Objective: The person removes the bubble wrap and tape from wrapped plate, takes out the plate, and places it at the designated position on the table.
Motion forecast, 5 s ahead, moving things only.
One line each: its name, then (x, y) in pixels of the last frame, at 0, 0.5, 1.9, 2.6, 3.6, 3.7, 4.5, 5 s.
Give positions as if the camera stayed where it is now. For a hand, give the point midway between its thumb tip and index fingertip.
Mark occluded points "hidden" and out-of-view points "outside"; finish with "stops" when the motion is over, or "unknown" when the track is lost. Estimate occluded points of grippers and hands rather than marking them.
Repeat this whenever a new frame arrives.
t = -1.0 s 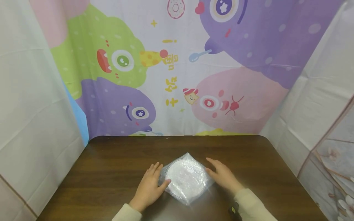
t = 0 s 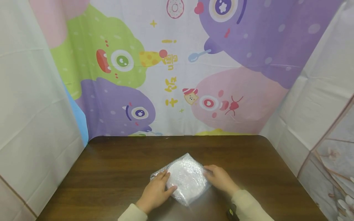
left hand: (171, 176) (173, 175) (193, 184) (193, 188) stops

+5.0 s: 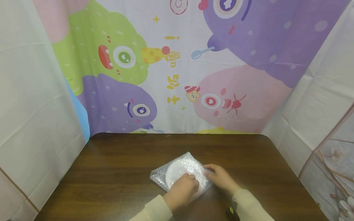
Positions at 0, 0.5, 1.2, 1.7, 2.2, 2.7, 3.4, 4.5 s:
clear bubble wrap sheet: (183, 173) (184, 172) (186, 180) (186, 178) (184, 175) (183, 173) stops
left hand: (193, 186) (194, 181) (191, 172) (187, 160) (177, 147) (170, 143) (167, 142) (165, 154)

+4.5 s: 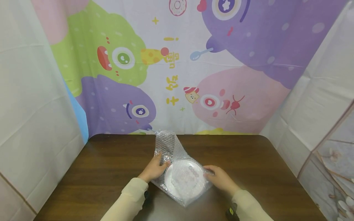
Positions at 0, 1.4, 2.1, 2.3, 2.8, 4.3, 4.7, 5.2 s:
clear bubble wrap sheet: (181, 173) (179, 172) (179, 172) (179, 172) (180, 171) (181, 170) (183, 168) (184, 166)
left hand: (164, 155) (170, 171) (168, 174) (168, 175) unknown
right hand: (200, 168) (201, 168) (201, 168) (201, 168) (201, 162) (202, 158) (205, 153) (208, 148)

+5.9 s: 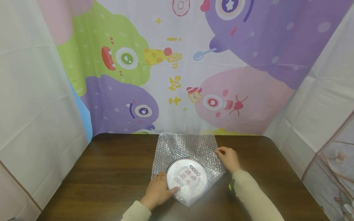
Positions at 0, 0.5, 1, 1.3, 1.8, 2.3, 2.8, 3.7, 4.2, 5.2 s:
right hand: (213, 149) (213, 150) (214, 144) (208, 150) (204, 160) (203, 163) (203, 164) (203, 163) (200, 161) (187, 157)

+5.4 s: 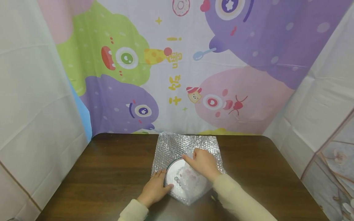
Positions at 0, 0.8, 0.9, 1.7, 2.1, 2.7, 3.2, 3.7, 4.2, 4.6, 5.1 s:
right hand: (186, 156) (200, 155) (200, 154) (216, 164) (222, 173) (227, 188) (226, 196) (221, 176) (213, 176) (212, 182) (213, 183)

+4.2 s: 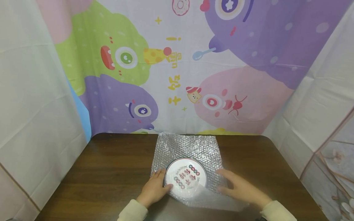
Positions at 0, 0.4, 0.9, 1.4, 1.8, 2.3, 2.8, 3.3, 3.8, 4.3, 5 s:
left hand: (167, 174) (167, 174) (167, 173) (167, 172) (167, 170) (166, 173) (160, 179) (156, 181) (162, 177) (161, 185) (161, 192)
right hand: (213, 176) (211, 181) (212, 183) (212, 186) stops

